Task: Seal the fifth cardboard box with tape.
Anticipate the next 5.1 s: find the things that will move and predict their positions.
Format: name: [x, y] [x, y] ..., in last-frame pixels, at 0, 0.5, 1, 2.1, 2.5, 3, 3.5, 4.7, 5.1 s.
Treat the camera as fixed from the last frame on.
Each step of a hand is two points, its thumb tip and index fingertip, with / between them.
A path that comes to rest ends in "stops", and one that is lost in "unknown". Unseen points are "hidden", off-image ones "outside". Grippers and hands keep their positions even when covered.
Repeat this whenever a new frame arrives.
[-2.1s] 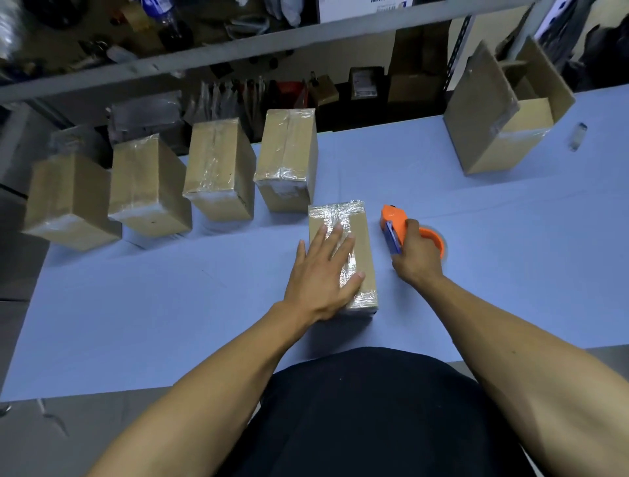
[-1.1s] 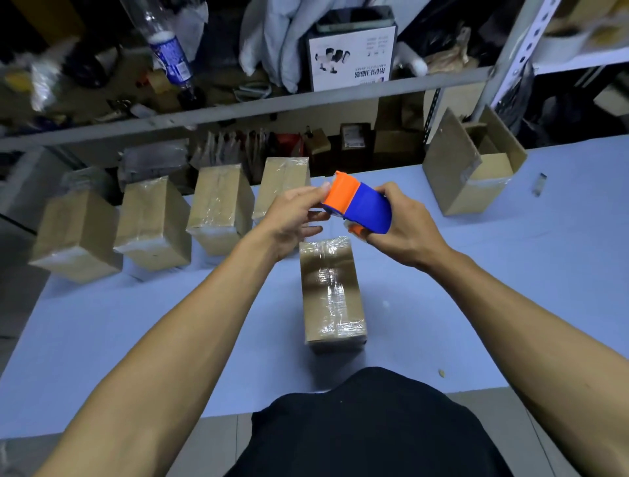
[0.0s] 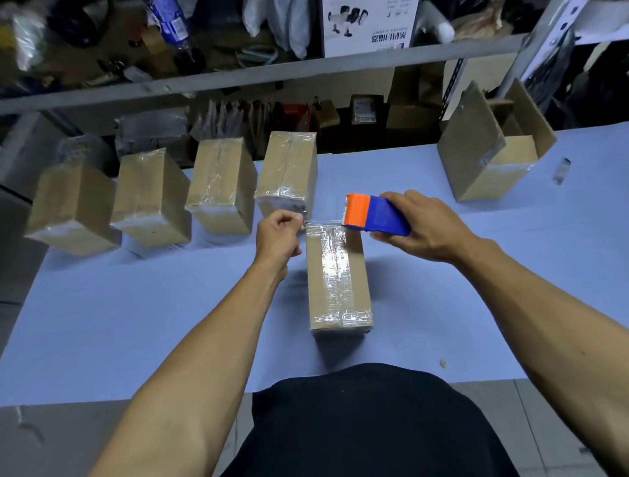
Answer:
small brown cardboard box: [339, 280] [339, 280] [334, 277] [326, 282] [330, 290] [330, 291] [331, 296] [335, 272] [327, 249]
orange and blue tape dispenser: [376, 214] [386, 212] [385, 222] [377, 240] [400, 254] [398, 252] [382, 260] [402, 262] [402, 262]
left hand: [298, 217]/[300, 221] [293, 217]/[295, 220] [303, 224]/[308, 235] [350, 261]/[338, 216] [352, 269]/[346, 224] [355, 270]/[349, 224] [364, 274]/[346, 230] [313, 208]/[315, 214] [299, 209]/[300, 220]
right hand: [377, 234]/[382, 203] [390, 228]/[393, 198] [386, 238]/[391, 210] [378, 257]/[392, 242] [398, 271]/[404, 250] [395, 265]/[408, 220] [375, 276]/[395, 254] [355, 212]/[359, 209] [344, 194]/[350, 206]

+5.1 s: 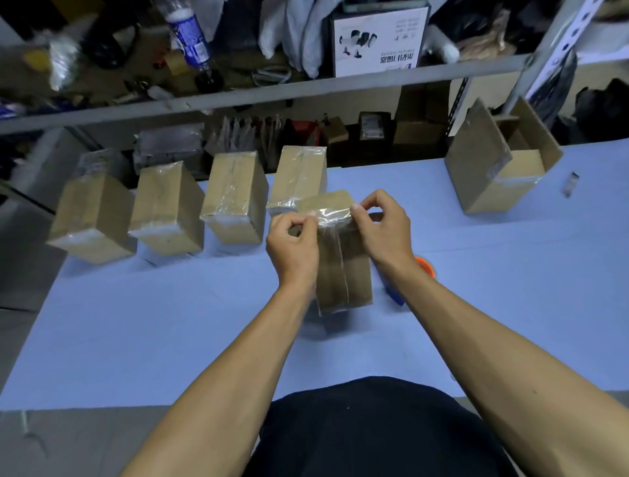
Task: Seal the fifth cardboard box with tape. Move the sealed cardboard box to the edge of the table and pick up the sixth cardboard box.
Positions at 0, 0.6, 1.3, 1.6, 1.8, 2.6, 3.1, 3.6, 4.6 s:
small brown cardboard box: [338, 256] [319, 243] [323, 251] [329, 270] [336, 295] [358, 238] [363, 174] [355, 171] [357, 173]
small brown cardboard box: [500, 160] [500, 160] [500, 160] [500, 160] [500, 160] [500, 160] [500, 160] [500, 160] [486, 161]
left hand: [311, 218]/[312, 228] [306, 246]/[296, 230] [297, 253]/[308, 239] [292, 233]/[311, 239] [324, 254]/[329, 258] [344, 226]/[345, 216] [353, 152]/[360, 159] [346, 160]/[342, 160] [519, 156]/[504, 133]
right hand: [355, 204]/[361, 215] [319, 242]/[341, 221] [346, 245]/[347, 225] [336, 250]/[335, 231] [346, 243]/[355, 272] [371, 225]/[375, 208] [375, 162]/[368, 157] [367, 160]/[368, 153] [538, 162]/[534, 136]

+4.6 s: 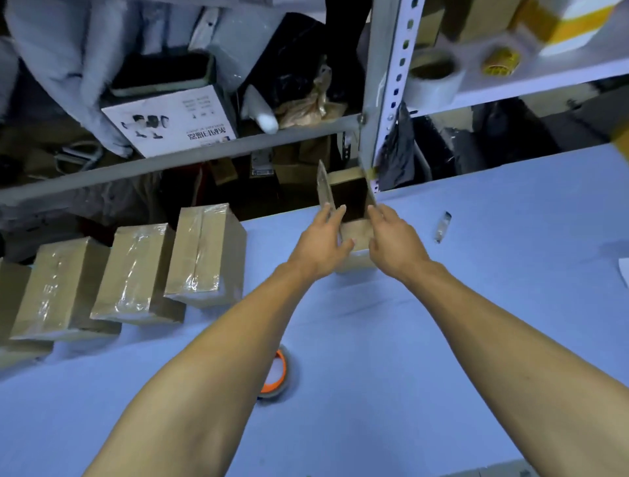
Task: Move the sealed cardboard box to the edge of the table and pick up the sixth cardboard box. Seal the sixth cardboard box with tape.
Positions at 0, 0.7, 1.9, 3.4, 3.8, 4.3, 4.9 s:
small brown cardboard box: [349, 218] [349, 244] [176, 367] [145, 410] [140, 405] [126, 392] [105, 429]
orange and blue tape dispenser: [272, 372] [272, 372] [272, 372] [258, 351] [248, 349] [190, 337] [106, 388]
left hand: [351, 237]/[340, 206] [329, 228]/[340, 233] [146, 383]/[157, 354] [139, 412]/[160, 366] [146, 449]/[145, 382] [123, 400]/[140, 359] [67, 374]/[83, 377]
right hand: [375, 239]/[373, 206] [370, 226]/[371, 221] [153, 394]/[171, 363] [232, 383]/[255, 357] [230, 372]/[234, 347] [173, 377]/[193, 339] [81, 428]/[99, 379]

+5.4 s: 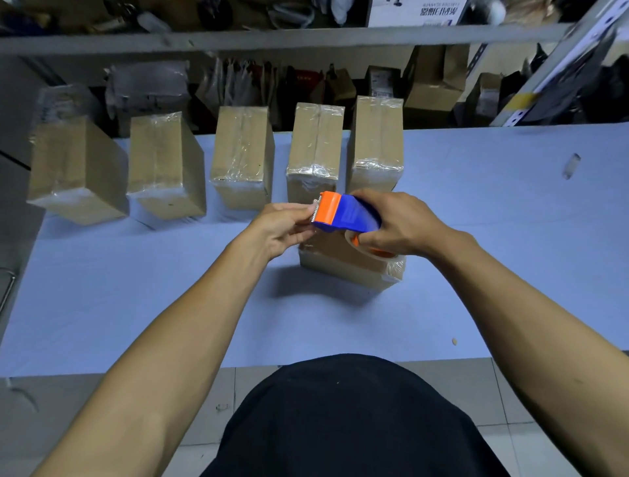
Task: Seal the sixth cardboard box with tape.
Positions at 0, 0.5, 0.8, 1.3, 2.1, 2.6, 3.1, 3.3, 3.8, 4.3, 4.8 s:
small brown cardboard box: [351, 249] [351, 249] [351, 249] [351, 249] [371, 246] [377, 247] [362, 247] [321, 248] stops
orange and blue tape dispenser: [350, 216] [347, 216] [353, 219] [350, 220] [363, 214] [397, 231] [403, 252] [361, 250] [361, 245] [373, 257] [388, 266]
left hand: [314, 210]/[316, 211] [307, 214]/[313, 214] [295, 216]/[301, 214] [298, 219]/[304, 217] [334, 207]/[339, 222] [338, 202]/[339, 224] [317, 204]/[316, 227] [273, 211]/[272, 226] [346, 291]/[350, 222] [344, 290]/[340, 220] [358, 293]/[362, 225]
right hand: [352, 233]/[349, 202] [348, 231]/[345, 201] [355, 237]/[351, 207] [354, 236]/[350, 206] [366, 225]/[370, 198] [403, 244]/[405, 217] [413, 271]/[410, 239] [373, 267]/[367, 232] [369, 260]/[364, 219] [380, 278]/[378, 244] [398, 286]/[398, 255]

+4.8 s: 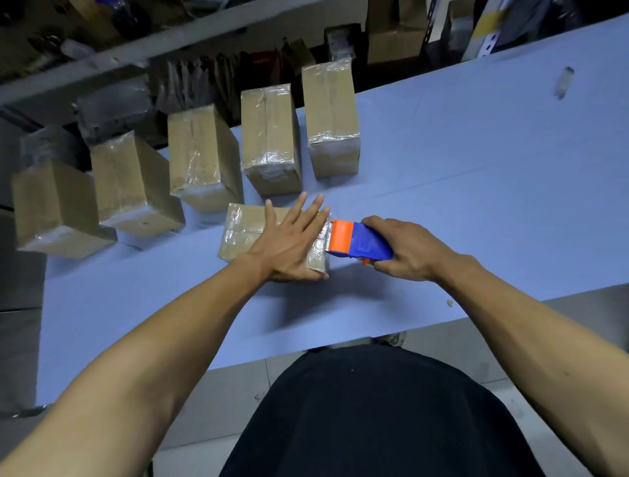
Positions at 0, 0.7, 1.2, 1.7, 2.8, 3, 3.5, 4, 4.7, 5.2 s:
small brown cardboard box: [275, 241] [278, 246] [271, 254] [319, 281] [320, 279] [320, 279] [320, 279] [320, 279] [311, 273] [316, 273]
orange and blue tape dispenser: [360, 241] [351, 240] [352, 233] [351, 200] [300, 205] [299, 208] [345, 205] [359, 211] [361, 215] [375, 219]
left hand: [329, 275]/[323, 205] [333, 274]/[323, 212] [323, 254]/[325, 208] [317, 228]/[304, 227] [281, 194]/[286, 200] [282, 199]/[285, 206] [262, 220]/[264, 220] [278, 227]/[279, 221] [303, 217]/[291, 198] [343, 257]/[328, 207]
right hand: [368, 260]/[364, 228] [358, 243]/[359, 226] [350, 248]/[363, 231] [349, 218]/[355, 185] [307, 224]/[305, 173] [314, 228]/[306, 180] [368, 224]/[360, 196] [367, 230]/[370, 202] [368, 236]/[377, 213] [382, 240]/[387, 217]

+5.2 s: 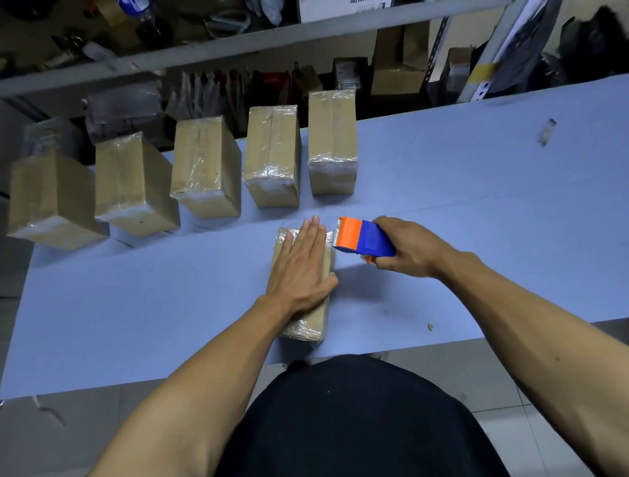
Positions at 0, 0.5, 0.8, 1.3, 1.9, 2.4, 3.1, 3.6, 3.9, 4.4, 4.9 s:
small brown cardboard box: [304, 285] [304, 286] [303, 286] [300, 285] [304, 284] [302, 285] [304, 285] [301, 295] [291, 271] [266, 227] [269, 225]
orange and blue tape dispenser: [365, 239] [379, 242] [381, 245] [354, 237] [353, 236] [352, 243] [374, 234] stops
left hand: [332, 272]/[322, 223] [331, 273]/[323, 224] [331, 274]/[331, 228] [329, 273]/[324, 226] [333, 271]/[321, 226] [334, 271]/[322, 226] [279, 231]/[273, 226] [283, 236]/[284, 243] [264, 214]/[261, 225] [255, 210]/[233, 194] [250, 209]/[235, 194]
right hand: [370, 259]/[377, 238] [379, 263]/[381, 234] [383, 266]/[389, 240] [350, 249]/[363, 218] [345, 245]/[359, 225] [342, 249]/[354, 231] [356, 236]/[352, 232] [320, 229]/[320, 239] [304, 202]/[308, 214] [277, 202]/[287, 190] [284, 194]/[288, 180]

